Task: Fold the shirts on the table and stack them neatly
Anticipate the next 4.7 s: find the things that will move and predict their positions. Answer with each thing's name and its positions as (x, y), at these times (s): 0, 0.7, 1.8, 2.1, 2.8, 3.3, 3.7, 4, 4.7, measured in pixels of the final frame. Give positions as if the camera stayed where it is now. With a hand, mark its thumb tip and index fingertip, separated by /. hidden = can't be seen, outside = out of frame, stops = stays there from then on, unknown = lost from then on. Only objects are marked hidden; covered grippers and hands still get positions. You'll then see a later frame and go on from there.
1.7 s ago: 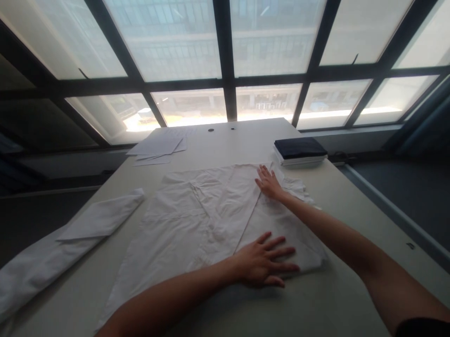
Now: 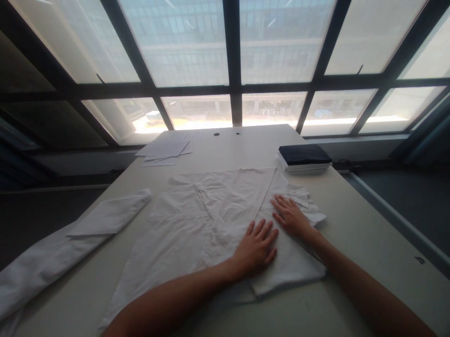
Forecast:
left hand: (277, 252)/(279, 232) (276, 252)/(279, 232) (253, 220)/(250, 205) (248, 215)/(247, 202) (218, 194)/(215, 186) (213, 193)/(212, 185) (188, 183)/(184, 178) (183, 182)/(181, 178) (194, 188)/(199, 185)

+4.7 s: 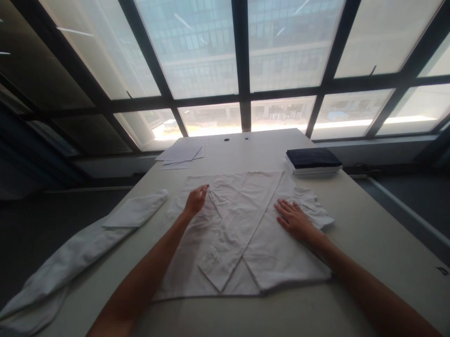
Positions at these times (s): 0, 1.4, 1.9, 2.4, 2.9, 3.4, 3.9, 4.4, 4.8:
left hand: (206, 188)/(210, 186) (185, 256)/(187, 239) (178, 257)/(180, 242) (172, 264)/(177, 252) (218, 236)/(221, 222) (270, 228)/(272, 214) (271, 228)/(273, 215) unknown

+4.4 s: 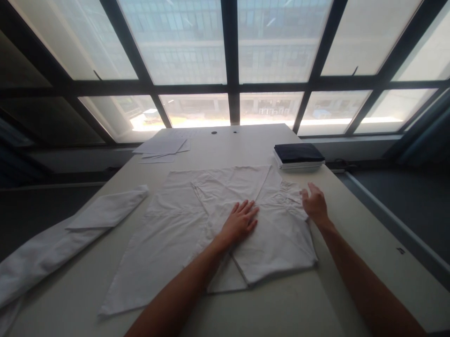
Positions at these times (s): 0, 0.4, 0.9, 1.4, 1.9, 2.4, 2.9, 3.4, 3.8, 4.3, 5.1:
right hand: (303, 190)/(306, 183) (304, 195)/(306, 193) (304, 196)/(302, 188) (287, 199)/(280, 198) (271, 209)/(273, 195) (264, 188)/(269, 179) (278, 192)/(276, 183) (282, 220)/(282, 205) (285, 228)/(285, 212) (285, 228)/(286, 211) (302, 233)/(298, 217)

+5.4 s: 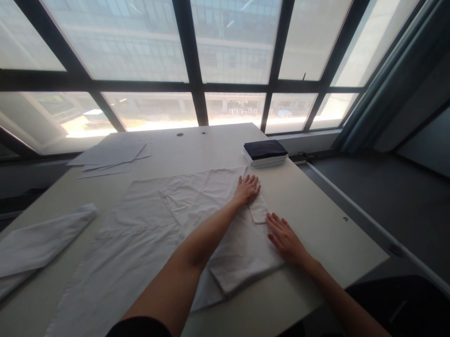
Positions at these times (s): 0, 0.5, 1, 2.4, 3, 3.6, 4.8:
white long-sleeved shirt: (197, 227) (197, 227) (197, 227) (194, 236) (194, 216) (195, 215) (191, 215)
left hand: (260, 186)/(259, 177) (228, 226)/(233, 211) (189, 279)/(198, 251) outside/(50, 329) (82, 253)/(83, 259) (101, 246)/(98, 252) (210, 235)/(215, 218)
right hand: (267, 234)/(263, 218) (272, 245)/(264, 229) (253, 268)/(245, 246) (283, 250)/(281, 247) (266, 209)/(267, 206) (263, 210)/(264, 204) (225, 229)/(227, 210)

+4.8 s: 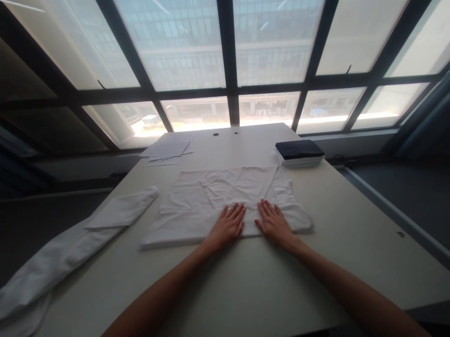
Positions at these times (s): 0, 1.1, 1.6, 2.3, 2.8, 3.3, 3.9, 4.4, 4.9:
white long-sleeved shirt: (227, 202) (227, 202) (229, 204) (230, 215) (233, 216) (234, 219) (231, 216) (230, 223) (231, 224)
left hand: (243, 223)/(247, 208) (238, 226)/(239, 208) (177, 225)/(179, 211) (171, 229)/(168, 214) (185, 186)/(187, 180) (184, 185)/(181, 183) (171, 182)/(171, 179) (162, 213)/(166, 211) (162, 230)/(171, 229)
right hand: (257, 220)/(258, 203) (275, 216)/(272, 203) (274, 219)/(272, 204) (283, 223)/(277, 209) (269, 175)/(265, 168) (265, 174)/(262, 170) (271, 172)/(271, 173) (284, 195)/(279, 196) (287, 202)/(278, 200)

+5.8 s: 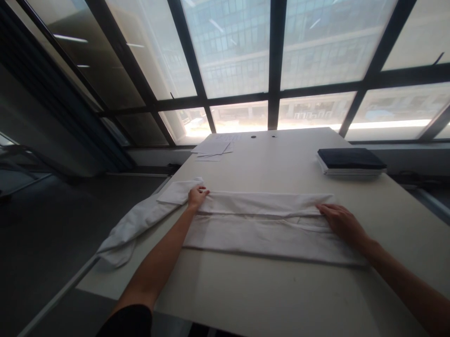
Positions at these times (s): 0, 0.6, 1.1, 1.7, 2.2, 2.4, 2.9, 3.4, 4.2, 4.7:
left hand: (209, 190)/(205, 189) (259, 200)/(260, 190) (280, 209)/(283, 199) (281, 209)/(282, 198) (233, 201)/(233, 191) (228, 200)/(228, 191) (239, 197)/(240, 192) (238, 192)/(235, 195) (228, 205)/(238, 200) (225, 174)/(226, 175)
right hand: (325, 212)/(316, 208) (303, 202)/(295, 194) (297, 198)/(301, 189) (313, 192)/(315, 185) (298, 202)/(300, 193) (298, 202)/(300, 193) (298, 202)/(300, 193) (298, 202)/(300, 193) (290, 210)/(288, 198) (301, 185)/(302, 188)

